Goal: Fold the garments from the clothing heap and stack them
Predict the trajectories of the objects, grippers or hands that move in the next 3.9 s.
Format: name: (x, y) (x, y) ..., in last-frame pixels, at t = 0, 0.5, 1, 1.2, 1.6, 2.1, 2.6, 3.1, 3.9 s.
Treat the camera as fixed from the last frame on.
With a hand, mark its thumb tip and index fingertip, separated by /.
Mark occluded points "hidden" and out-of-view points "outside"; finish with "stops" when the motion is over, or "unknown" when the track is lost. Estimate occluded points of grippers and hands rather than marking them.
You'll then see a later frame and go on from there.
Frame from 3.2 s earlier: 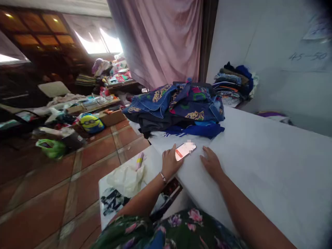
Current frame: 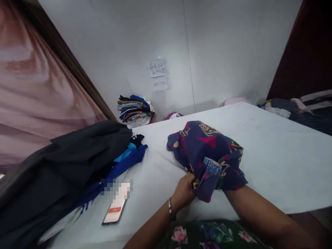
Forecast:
blue patterned denim shirt: (207, 156) (203, 165) (198, 174) (200, 174) (199, 175) (195, 171) (224, 151) (186, 149) (187, 151)

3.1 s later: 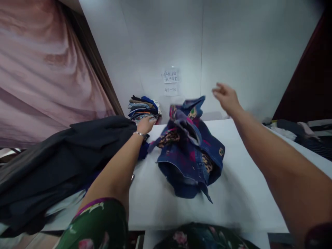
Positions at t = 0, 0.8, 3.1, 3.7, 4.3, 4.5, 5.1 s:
blue patterned denim shirt: (189, 152) (188, 155) (207, 170) (202, 172) (203, 172) (203, 172) (200, 166)
right hand: (216, 94)/(218, 87) (203, 160)/(201, 153) (257, 171)/(255, 166) (264, 186)/(264, 172) (271, 189)/(269, 182) (241, 173)/(236, 166) (204, 155)/(204, 149)

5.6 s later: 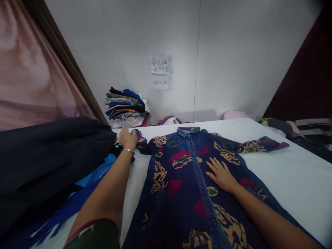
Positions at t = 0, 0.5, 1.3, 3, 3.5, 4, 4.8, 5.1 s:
blue patterned denim shirt: (200, 183) (197, 179) (197, 179) hidden (202, 190) (202, 202) (227, 222) (199, 208)
left hand: (137, 131)/(132, 127) (171, 150)/(166, 145) unknown
right hand: (207, 173)/(206, 163) (202, 142)/(201, 134) (193, 140)/(194, 136) unknown

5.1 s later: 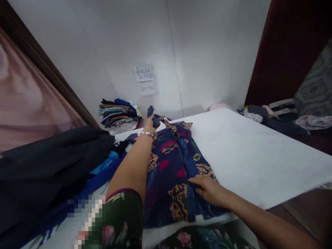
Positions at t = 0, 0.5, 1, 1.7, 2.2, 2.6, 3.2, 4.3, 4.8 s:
left hand: (154, 112)/(156, 114) (144, 145)/(144, 145) (168, 133)/(167, 132) (178, 128)/(176, 129) (191, 135)/(190, 132) (189, 133)/(188, 131) (193, 182)/(192, 172) (141, 153)/(137, 152) (129, 149)/(129, 147)
right hand: (201, 189)/(188, 180) (194, 175)/(191, 164) (191, 168)/(191, 157) (193, 172)/(192, 160) (193, 171)/(192, 160) (193, 171)/(193, 160) (196, 188)/(194, 171) (208, 204)/(202, 187) (188, 145)/(186, 142)

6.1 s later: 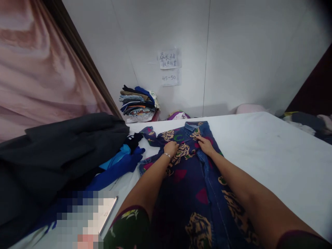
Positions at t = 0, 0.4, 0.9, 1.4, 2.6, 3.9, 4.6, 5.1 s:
blue patterned denim shirt: (188, 176) (187, 176) (187, 176) (185, 182) (192, 190) (195, 186) (188, 181) (188, 181)
left hand: (178, 144)/(177, 146) (176, 139)/(175, 143) (183, 139)/(181, 141) (169, 147)/(166, 151) (174, 145)/(175, 145) (238, 216)/(227, 189) (237, 222)/(228, 189) (240, 222)/(228, 193)
right hand: (199, 142)/(194, 137) (196, 144)/(190, 142) (196, 145)/(190, 140) (192, 145)/(192, 140) (203, 135)/(200, 133) (234, 189)/(229, 182) (200, 143)/(203, 136) (217, 142)/(218, 140)

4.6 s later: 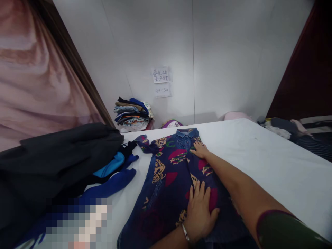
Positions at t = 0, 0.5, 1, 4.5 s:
blue patterned denim shirt: (179, 180) (179, 180) (184, 191) (212, 172)
left hand: (221, 214)/(213, 186) (222, 211)/(213, 189) outside/(244, 239) (142, 188)/(145, 187)
right hand: (190, 148)/(192, 141) (205, 146)/(206, 144) (228, 198)/(233, 202) (279, 187)/(283, 181)

